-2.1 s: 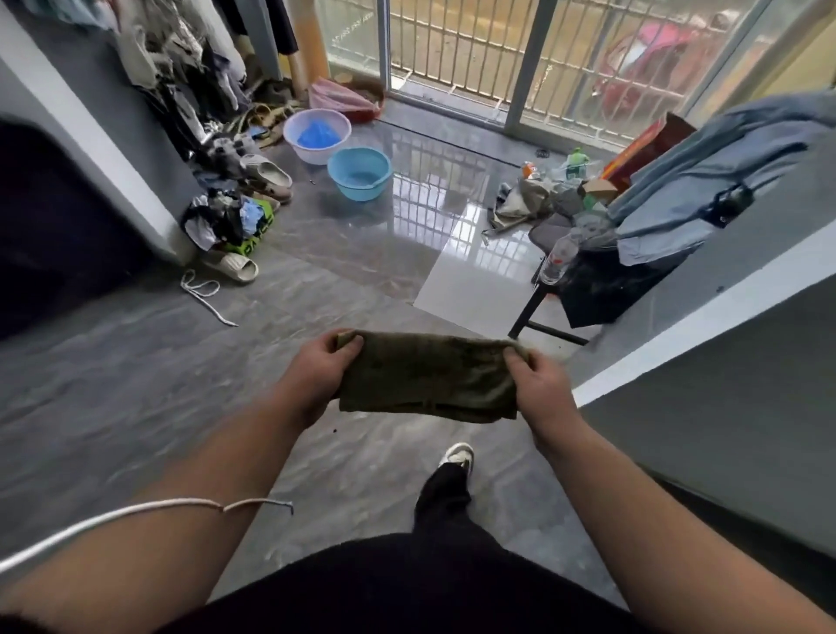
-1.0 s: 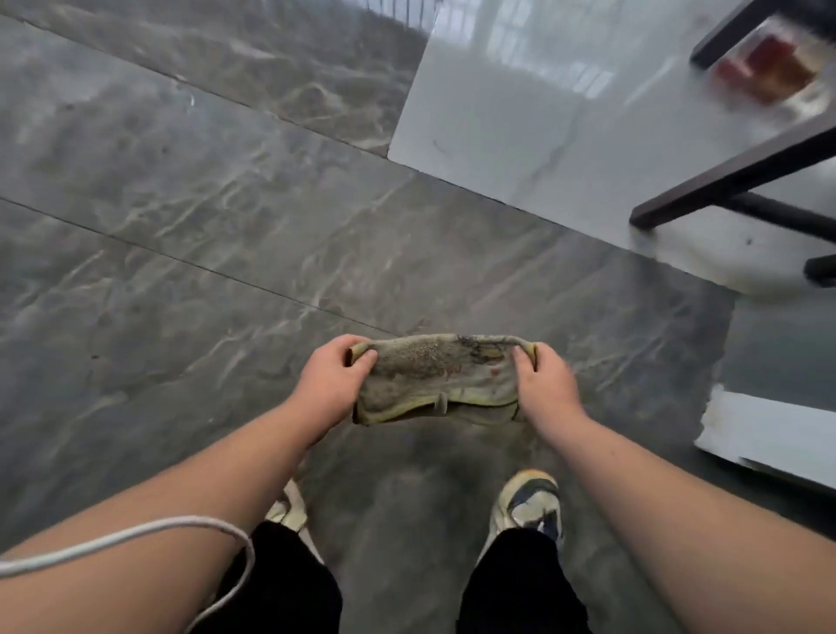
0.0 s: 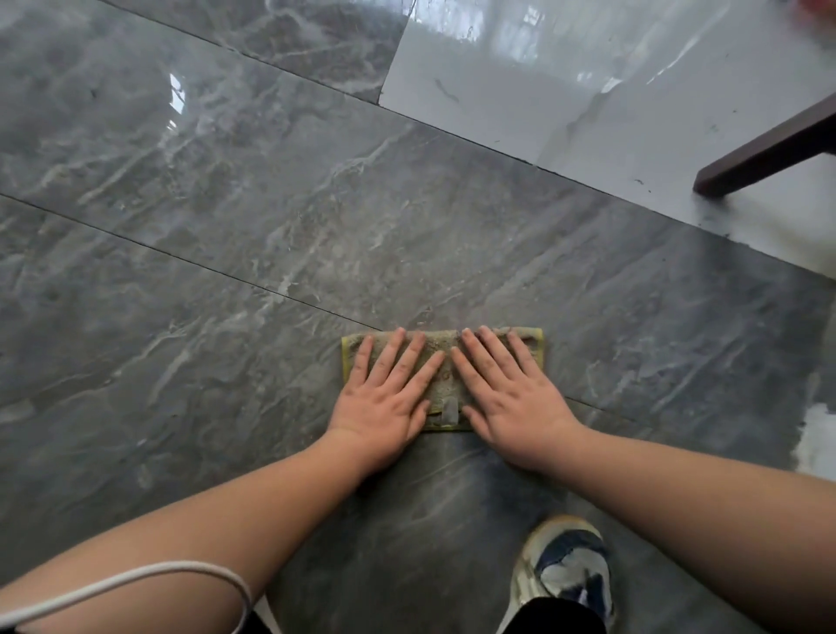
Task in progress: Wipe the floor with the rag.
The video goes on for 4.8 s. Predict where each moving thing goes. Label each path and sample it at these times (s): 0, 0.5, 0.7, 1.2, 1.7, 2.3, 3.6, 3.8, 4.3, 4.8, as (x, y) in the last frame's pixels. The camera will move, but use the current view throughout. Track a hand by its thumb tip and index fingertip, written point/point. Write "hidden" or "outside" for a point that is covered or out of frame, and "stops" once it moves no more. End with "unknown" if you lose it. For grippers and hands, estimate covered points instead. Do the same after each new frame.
olive-green rag with yellow trim: (444, 376) (455, 385) (465, 365) (534, 231) (555, 148) (491, 218) (412, 170) (425, 109) (420, 108) (327, 230)
left hand: (424, 405)/(432, 355) (434, 410)/(450, 360) (447, 387)/(464, 338) (521, 245)/(541, 202) (543, 157)/(567, 115) (470, 231)/(496, 188) (397, 186)/(408, 137) (414, 122)/(424, 75) (407, 120)/(419, 75) (310, 248)/(318, 199)
right hand: (467, 408)/(463, 350) (469, 424)/(474, 362) (481, 407)/(484, 344) (539, 268)/(555, 217) (558, 177)/(578, 127) (488, 254)/(511, 205) (417, 195)/(429, 143) (431, 127)/(442, 76) (422, 127)/(437, 78) (333, 257)/(337, 200)

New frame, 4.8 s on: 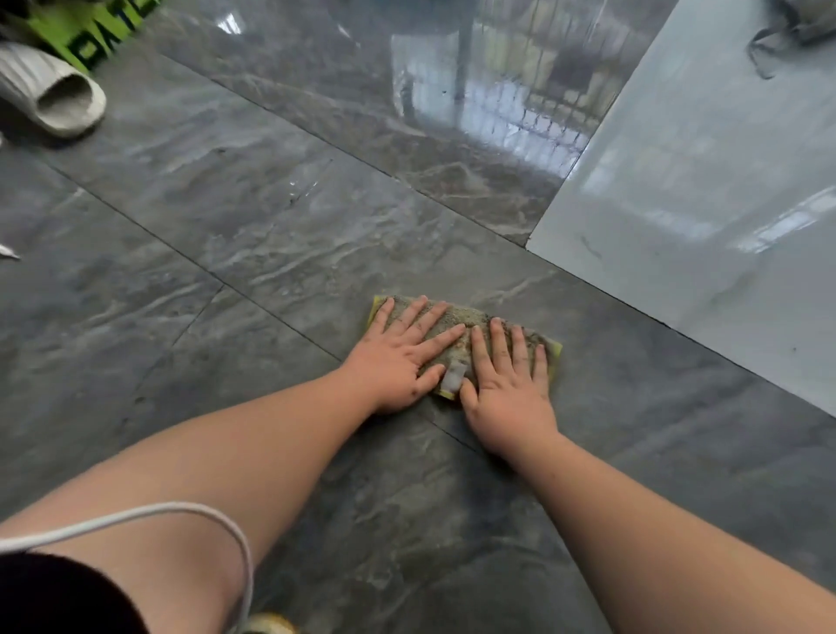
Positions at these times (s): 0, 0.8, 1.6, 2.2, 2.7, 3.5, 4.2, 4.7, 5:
olive-green rag with yellow trim: (462, 350) (367, 357) (306, 212) (298, 193) (295, 190) (296, 174) (268, 196) (239, 212) (240, 199)
left hand: (443, 365)/(460, 320) (354, 375)/(354, 325) (296, 223)/(296, 186) (290, 200)/(290, 165) (290, 198)/(290, 164) (292, 190)/(292, 148) (249, 210)/(268, 175) (233, 212)/(222, 178) (231, 208)/(228, 167)
right hand: (463, 377)/(477, 324) (379, 378)/(376, 327) (309, 219)/(310, 181) (303, 196)/(306, 161) (304, 200)/(307, 161) (300, 179)/(306, 146) (268, 216)/(285, 185) (238, 216)/(276, 193) (265, 224)/(274, 196)

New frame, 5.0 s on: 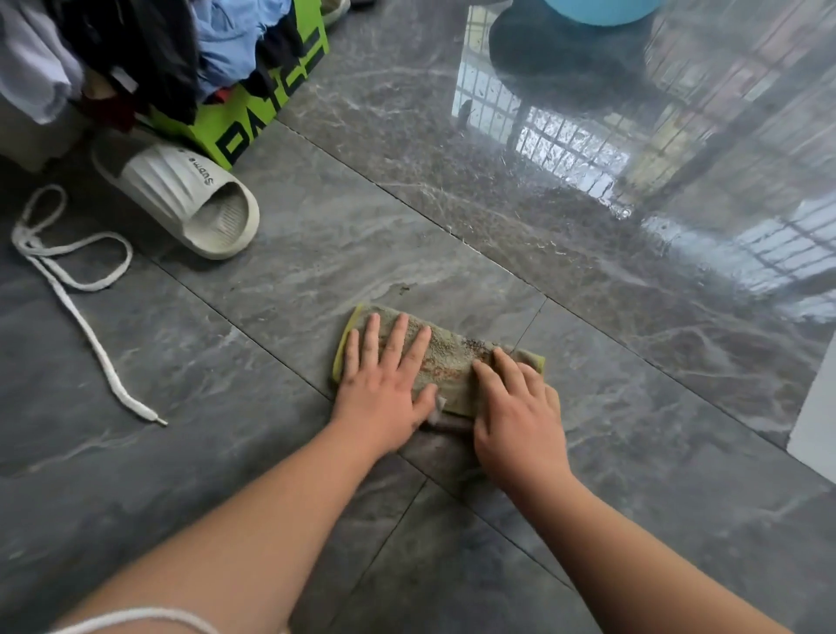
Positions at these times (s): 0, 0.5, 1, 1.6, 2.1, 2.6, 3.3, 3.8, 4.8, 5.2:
olive-green rag with yellow trim: (441, 370) (419, 359) (430, 287) (488, 270) (555, 275) (609, 295) (598, 304) (637, 321) (669, 254) (665, 264)
left hand: (432, 382)/(422, 324) (425, 349)/(390, 310) (435, 265)/(421, 222) (503, 246)/(504, 202) (576, 254)/(586, 210) (633, 281)/(647, 239) (586, 297)/(628, 251) (615, 263)/(642, 268) (586, 236)/(608, 238) (655, 256)/(683, 224)
right hand: (482, 413)/(480, 364) (465, 383)/(443, 359) (449, 330)/(452, 285) (492, 312)/(512, 273) (556, 317)/(582, 281) (605, 341)/(631, 310) (620, 349)/(632, 335) (691, 345)/(696, 324) (730, 317)/(707, 284) (688, 278)/(702, 245)

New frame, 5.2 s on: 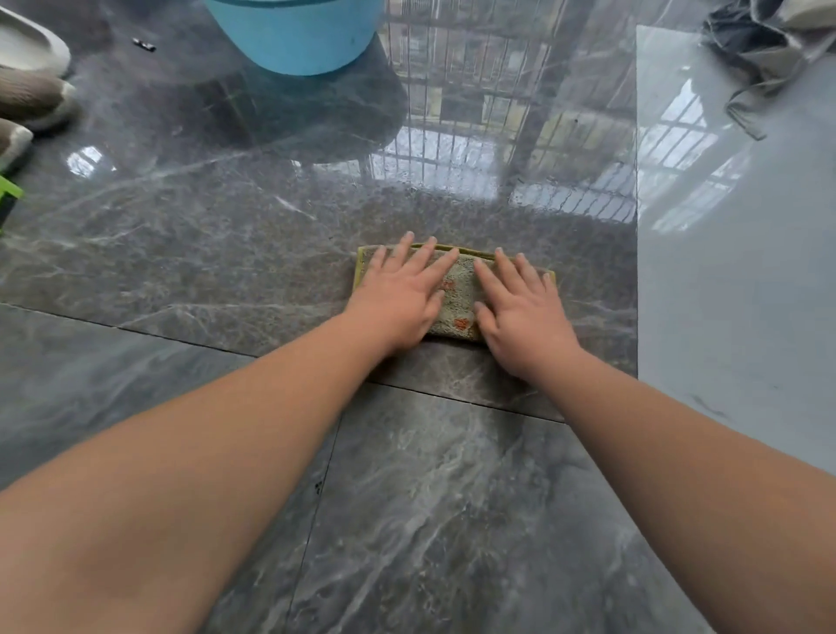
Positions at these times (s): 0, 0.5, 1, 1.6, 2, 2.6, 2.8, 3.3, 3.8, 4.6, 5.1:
olive-green rag with yellow trim: (455, 293) (443, 349) (407, 470) (387, 549) (443, 478) (536, 474) (551, 476) (630, 445) (647, 363) (321, 312) (256, 313)
left hand: (439, 290)/(452, 247) (436, 354)/(445, 305) (398, 480)/(405, 422) (377, 599)/(374, 522) (447, 508)/(441, 441) (570, 514)/(565, 444) (539, 514)/(541, 446) (630, 470)/(635, 411) (641, 378)/(652, 332) (313, 334)/(309, 282) (237, 310)/(186, 289)
right hand: (478, 300)/(481, 259) (461, 363)/(472, 315) (429, 495)/(440, 432) (400, 614)/(407, 534) (473, 535)/(469, 463) (564, 541)/(583, 470) (573, 535)/(603, 454) (643, 478)/(671, 425) (640, 388)/(659, 344) (319, 333)/(323, 289) (302, 324)/(270, 310)

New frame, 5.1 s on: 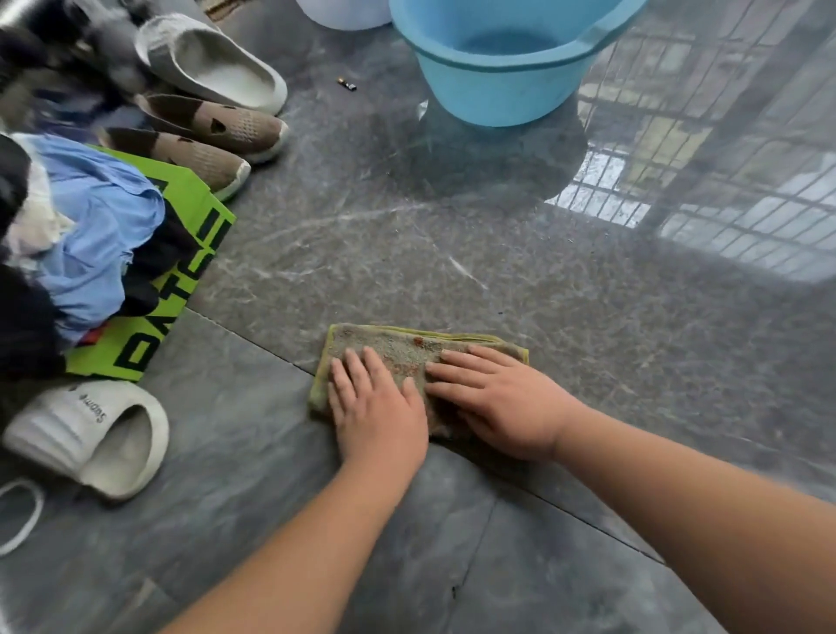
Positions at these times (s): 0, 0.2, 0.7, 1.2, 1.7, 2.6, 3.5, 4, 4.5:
olive-green rag with yellow trim: (418, 384) (423, 369) (558, 297) outside outside (708, 435) (356, 490) (543, 512) outside
left hand: (401, 378)/(359, 345) (406, 359)/(357, 336) (554, 271)/(529, 227) outside outside (723, 421)/(734, 361) (352, 475)/(316, 428) (556, 493)/(545, 427) outside
right hand: (463, 409)/(431, 383) (462, 404)/(430, 363) (569, 346)/(569, 302) outside outside (650, 485)/(695, 458) (376, 580)/(376, 508) (541, 605)/(569, 540) outside

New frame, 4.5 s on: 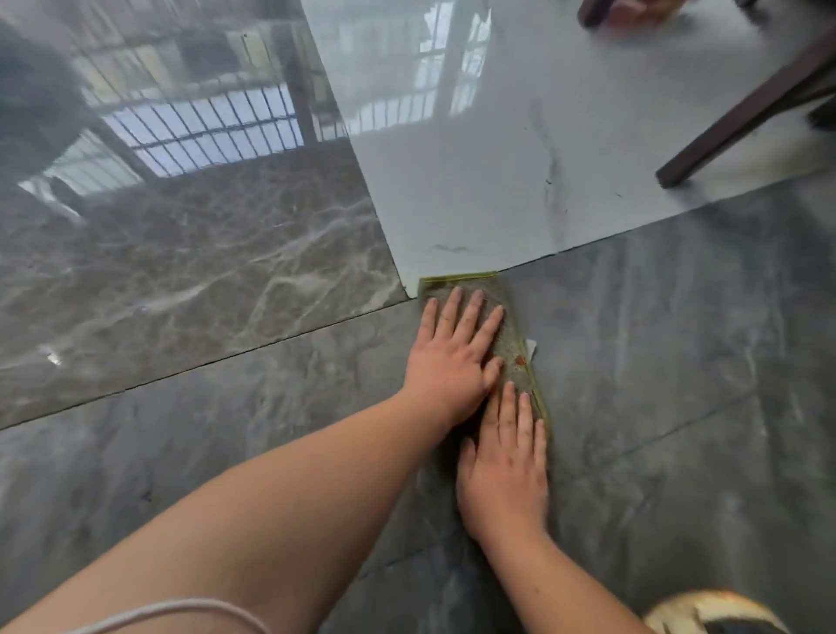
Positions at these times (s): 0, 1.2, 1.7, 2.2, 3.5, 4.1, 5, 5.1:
olive-green rag with yellow trim: (483, 373) (222, 447) (458, 271) (593, 300) (312, 461) (326, 438) (313, 447) (306, 451)
left hand: (497, 357)/(493, 310) (218, 433)/(158, 399) (465, 255)/(439, 211) (605, 283)/(601, 237) (275, 499)/(252, 445) (298, 463)/(270, 406) (211, 452)/(218, 456) (193, 463)/(205, 462)
right hand: (470, 442)/(499, 396) (271, 503)/(255, 445) (479, 332)/(483, 287) (587, 358)/(606, 322) (404, 463)/(370, 417) (358, 451)/(337, 386) (390, 410)/(391, 402) (385, 414)/(389, 400)

